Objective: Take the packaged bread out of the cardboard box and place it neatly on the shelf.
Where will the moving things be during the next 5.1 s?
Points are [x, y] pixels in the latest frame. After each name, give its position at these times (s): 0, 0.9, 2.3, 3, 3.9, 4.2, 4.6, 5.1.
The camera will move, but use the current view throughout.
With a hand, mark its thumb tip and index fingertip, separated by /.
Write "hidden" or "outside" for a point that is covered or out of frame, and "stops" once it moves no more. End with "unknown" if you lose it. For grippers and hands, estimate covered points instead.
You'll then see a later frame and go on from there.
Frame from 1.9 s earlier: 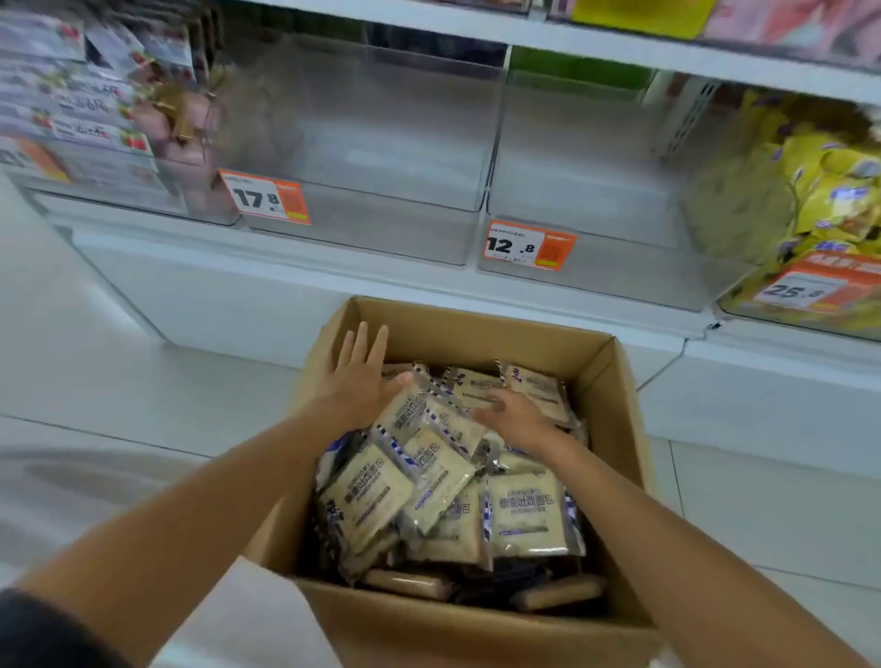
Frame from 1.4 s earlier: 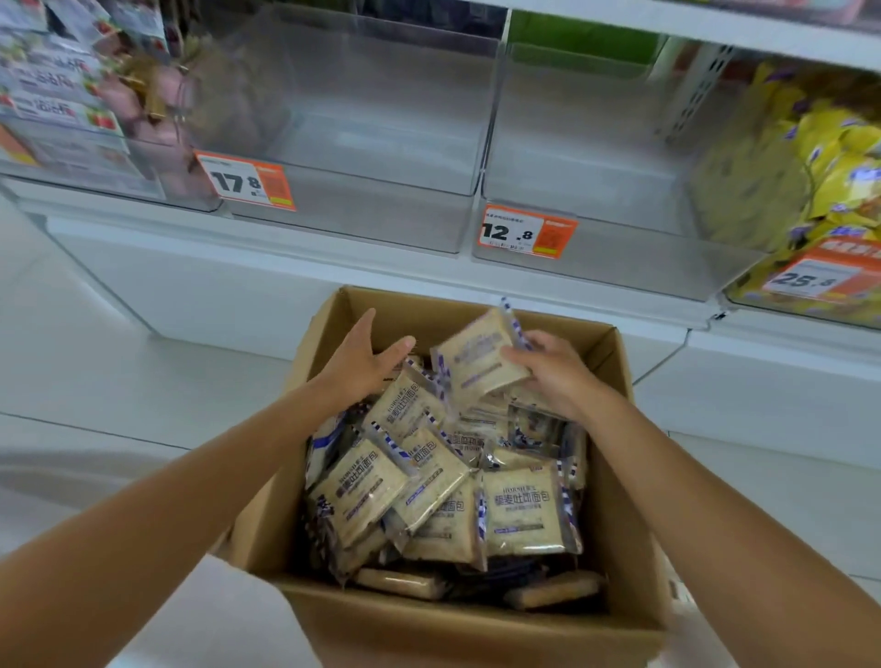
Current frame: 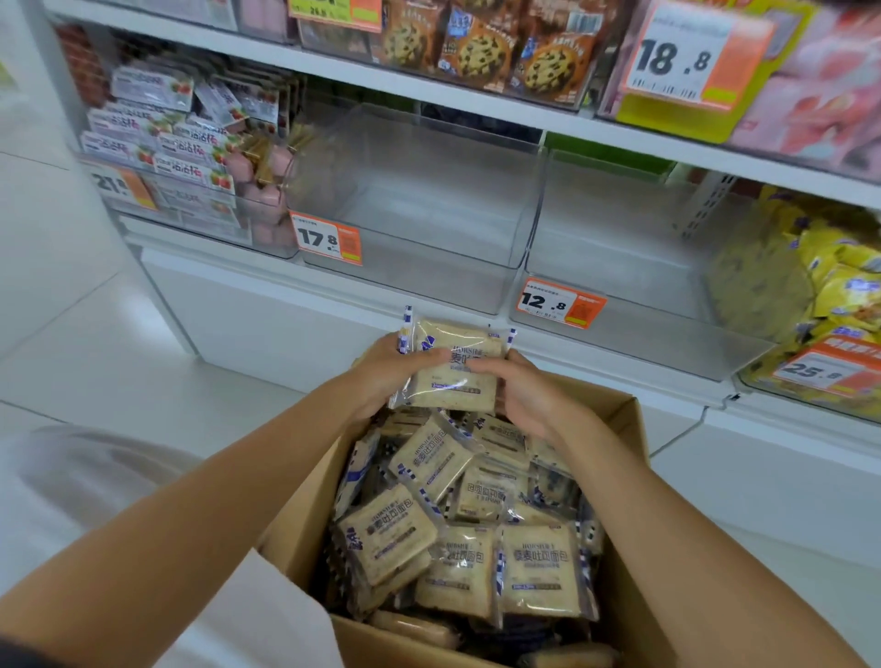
packaged bread slice: [443, 344] [400, 166] [396, 162] hidden hidden hidden hidden hidden
packaged bread slice: [452, 369] [399, 176] stops
packaged bread slice: [432, 457] [432, 457] [432, 457] [432, 457] [478, 421] [437, 409] [427, 403] [450, 334]
packaged bread slice: hidden hidden hidden [491, 432] [546, 442] [501, 457] [516, 453] [459, 352]
left hand: [462, 356]/[442, 352] [324, 157]/[320, 146] [326, 167]/[318, 154] [425, 389]/[420, 383] [464, 417]/[461, 421] [422, 403]/[422, 398] [416, 398]/[418, 388] [468, 351]/[455, 341]
right hand: [456, 365]/[468, 354] [389, 180]/[420, 173] [402, 212]/[403, 159] [488, 426]/[492, 404] [557, 420]/[547, 423] [502, 461]/[492, 455] [512, 464]/[531, 440] [470, 353]/[516, 315]

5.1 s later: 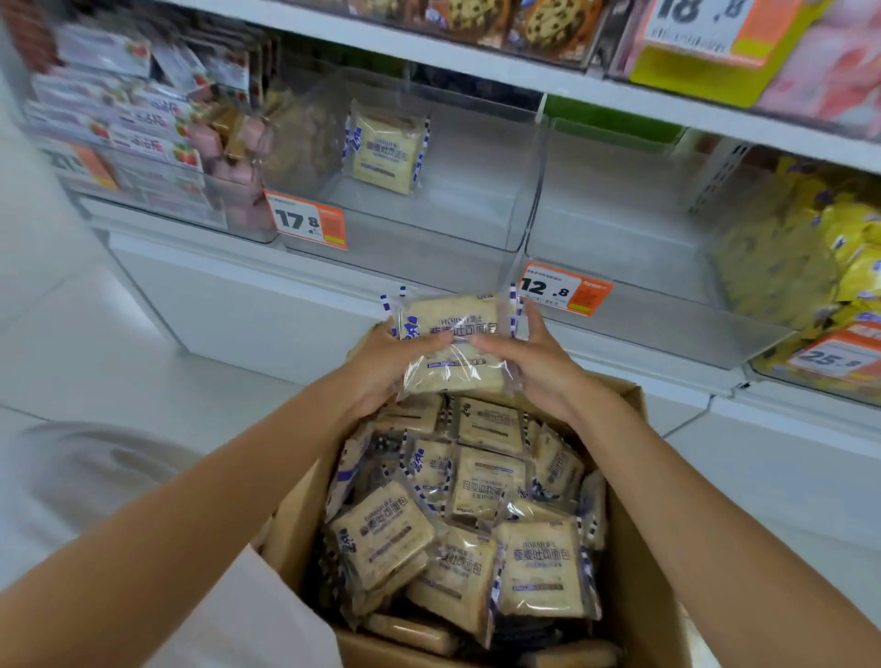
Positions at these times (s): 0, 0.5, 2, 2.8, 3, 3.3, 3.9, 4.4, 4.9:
packaged bread slice: [443, 328] [392, 130] hidden hidden hidden hidden hidden hidden hidden
packaged bread slice: [454, 344] [399, 150] [371, 171] [371, 171] [371, 171] [371, 171] [371, 171] [371, 171] hidden
packaged bread slice: [490, 424] [490, 424] [490, 424] [481, 418] [487, 396] [451, 403] [424, 374] [417, 327] [372, 120]
packaged bread slice: [487, 485] [487, 485] [487, 485] [487, 485] [487, 485] [487, 485] [516, 407] [428, 343] [369, 140]
left hand: [464, 345]/[449, 333] [314, 117]/[287, 114] [378, 243]/[371, 244] [435, 424]/[430, 421] [451, 396]/[439, 404] [427, 417]/[439, 398] [403, 390]/[415, 361] [420, 363]/[411, 335] [358, 146]/[336, 116]
right hand: [466, 347]/[515, 302] [404, 154]/[428, 147] [440, 242]/[443, 245] [496, 434]/[502, 435] [512, 424]/[522, 412] [512, 438]/[510, 420] [528, 405]/[533, 353] [442, 354]/[487, 283] [385, 165]/[399, 114]

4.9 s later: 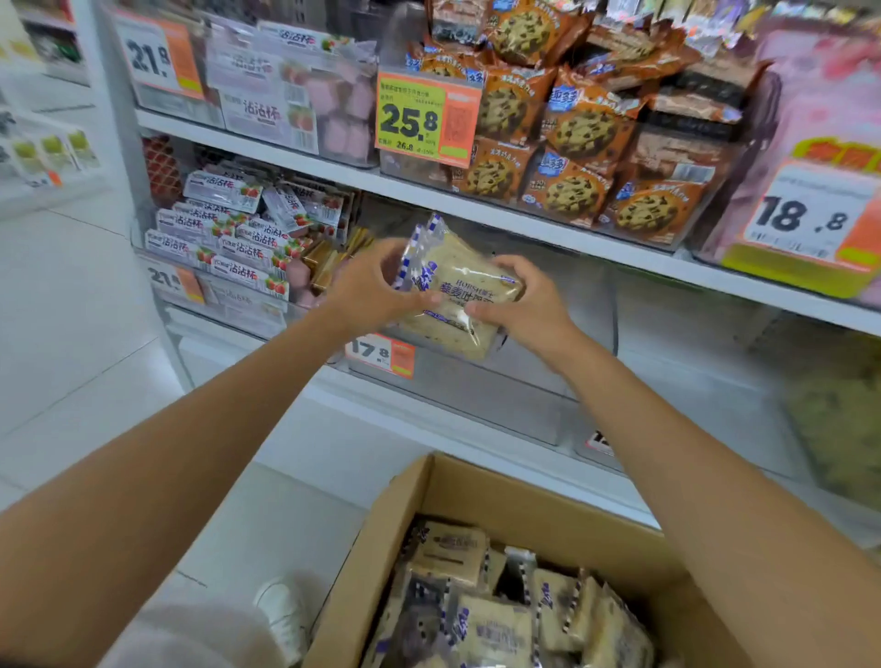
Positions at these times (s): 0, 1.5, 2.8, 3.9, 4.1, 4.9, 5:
packaged bread slice: [461, 275] [430, 283] hidden hidden hidden hidden hidden
packaged bread slice: [457, 293] [425, 307] [431, 308] [431, 308] [431, 308] hidden hidden
packaged bread slice: [491, 634] hidden [545, 611] [538, 507] [483, 400] [410, 297] [409, 295]
packaged bread slice: outside outside outside [527, 521] [476, 418] [409, 321] [406, 321]
left hand: [447, 299]/[426, 268] [372, 295]/[363, 278] [548, 633]/[517, 570] [531, 508]/[521, 491] [484, 401]/[466, 373] [369, 301]/[354, 268] [369, 301]/[353, 267]
right hand: [466, 313]/[484, 268] [437, 313]/[439, 268] [557, 606]/[547, 587] [551, 525]/[557, 437] [493, 419]/[508, 365] [412, 333]/[426, 273] [407, 331]/[409, 268]

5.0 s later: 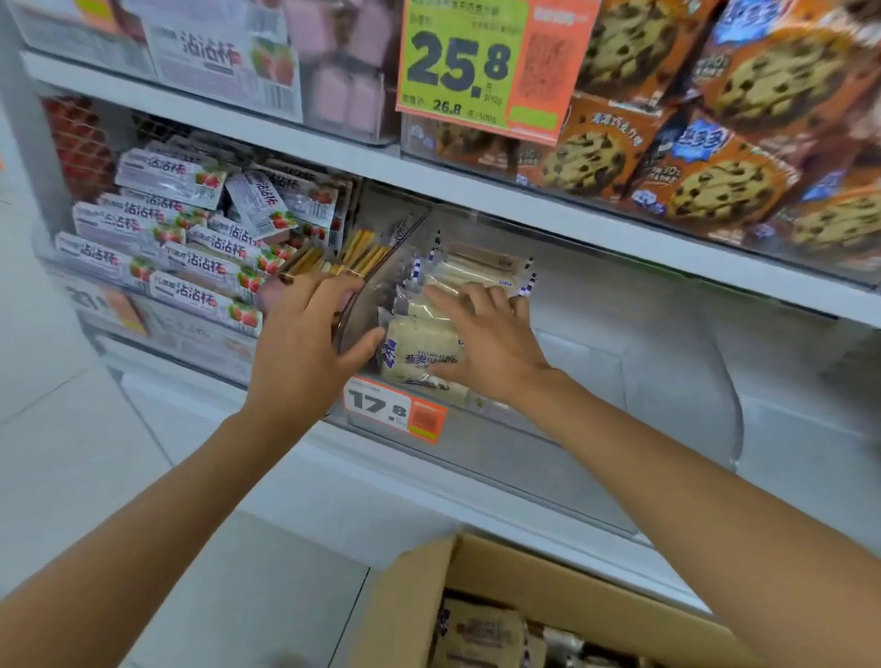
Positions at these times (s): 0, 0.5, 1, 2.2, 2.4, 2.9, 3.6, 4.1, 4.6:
packaged bread slice: [434, 325] [459, 339] hidden hidden hidden hidden hidden hidden hidden
packaged bread slice: [424, 354] [450, 365] [453, 364] [453, 364] [453, 364] [453, 364] hidden hidden hidden
packaged bread slice: outside outside outside outside outside [620, 597] [438, 350] [449, 362] [452, 373]
packaged bread slice: outside outside outside outside outside [628, 638] [434, 375] [440, 394] [435, 403]
left hand: [376, 332]/[354, 285] [411, 371]/[400, 337] outside outside outside [584, 583]/[571, 553] [401, 364]/[400, 318] [399, 354]/[396, 319] [529, 667]/[523, 659]
right hand: [426, 368]/[428, 284] [490, 350]/[487, 317] outside outside outside [652, 628]/[658, 477] [460, 357]/[457, 344] [499, 377]/[503, 345] outside

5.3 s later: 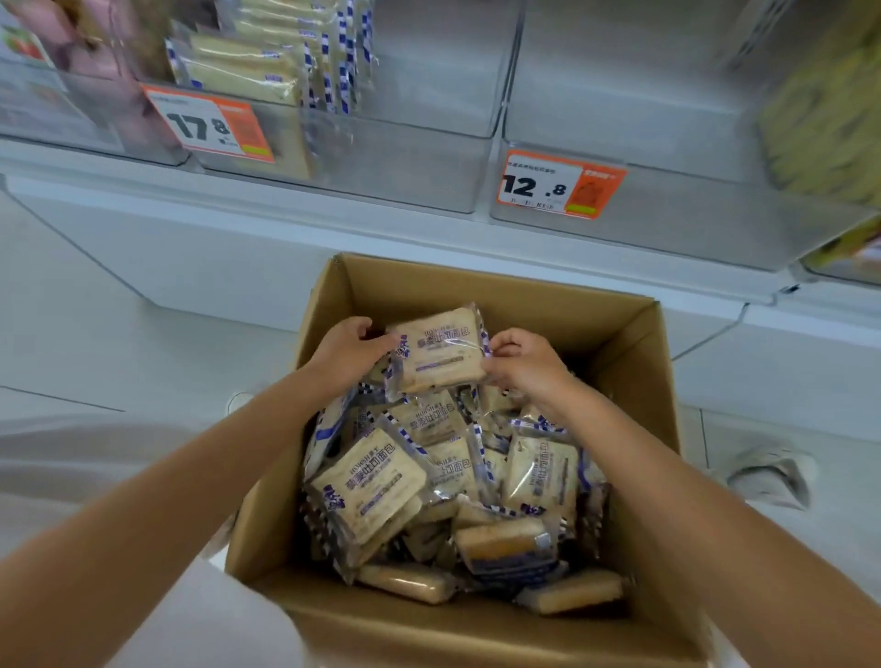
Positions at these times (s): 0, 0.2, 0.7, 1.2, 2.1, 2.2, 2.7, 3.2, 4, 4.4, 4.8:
packaged bread slice: [438, 351] [440, 338] [351, 330] [343, 281] [246, 26] [247, 33] [240, 35] [242, 63] [227, 62] [235, 100] [235, 100]
packaged bread slice: [369, 482] [369, 482] [370, 479] [432, 298] outside outside [383, 28] [376, 35] [380, 52] outside [426, 24]
left hand: [402, 336]/[371, 321] [433, 331]/[431, 333] [340, 327]/[334, 319] [315, 245]/[330, 259] [208, 10]/outside [208, 37]/outside [201, 7]/[201, 17] [204, 63]/outside [280, 125]/[301, 62] outside [333, 19]/outside
right hand: [482, 369]/[485, 354] [492, 370]/[494, 349] [375, 460]/[389, 425] [455, 291]/[471, 234] [408, 10]/outside [410, 18]/outside [413, 48]/outside [401, 57]/[421, 2] [397, 53]/outside outside [435, 42]/outside

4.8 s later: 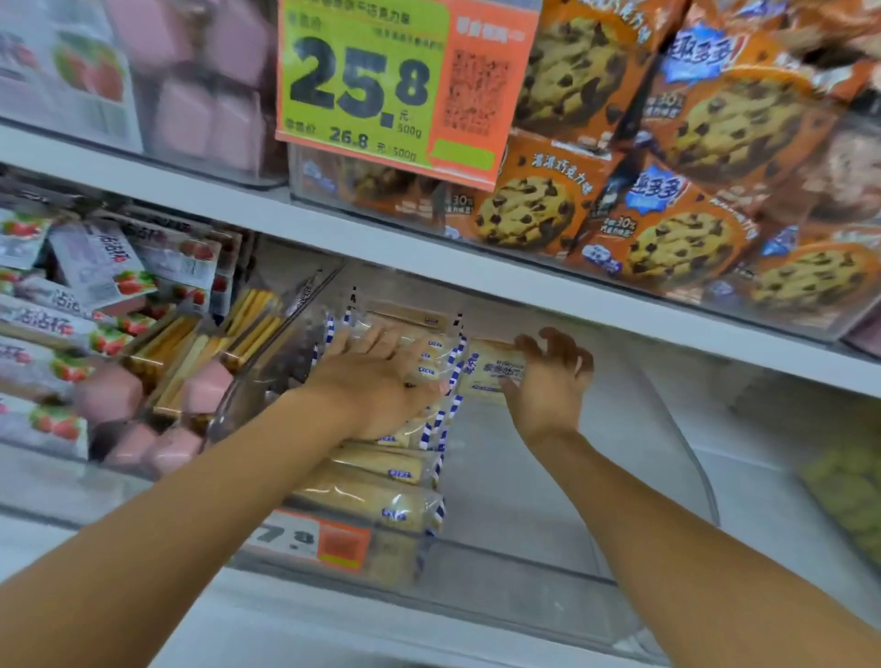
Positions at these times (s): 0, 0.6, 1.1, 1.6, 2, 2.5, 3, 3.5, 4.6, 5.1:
packaged bread slice: outside outside outside outside outside outside outside outside [499, 373] [507, 373]
packaged bread slice: outside outside outside outside outside outside outside outside [493, 389] [497, 389]
left hand: [445, 384]/[425, 333] [445, 383]/[427, 334] [443, 396]/[425, 406] outside outside outside outside outside [405, 379]/[396, 362] [413, 378]/[405, 345]
right hand: [508, 384]/[521, 342] [498, 365]/[501, 349] [535, 442]/[526, 422] outside outside outside outside outside [498, 399]/[510, 340] [487, 387]/[495, 341]

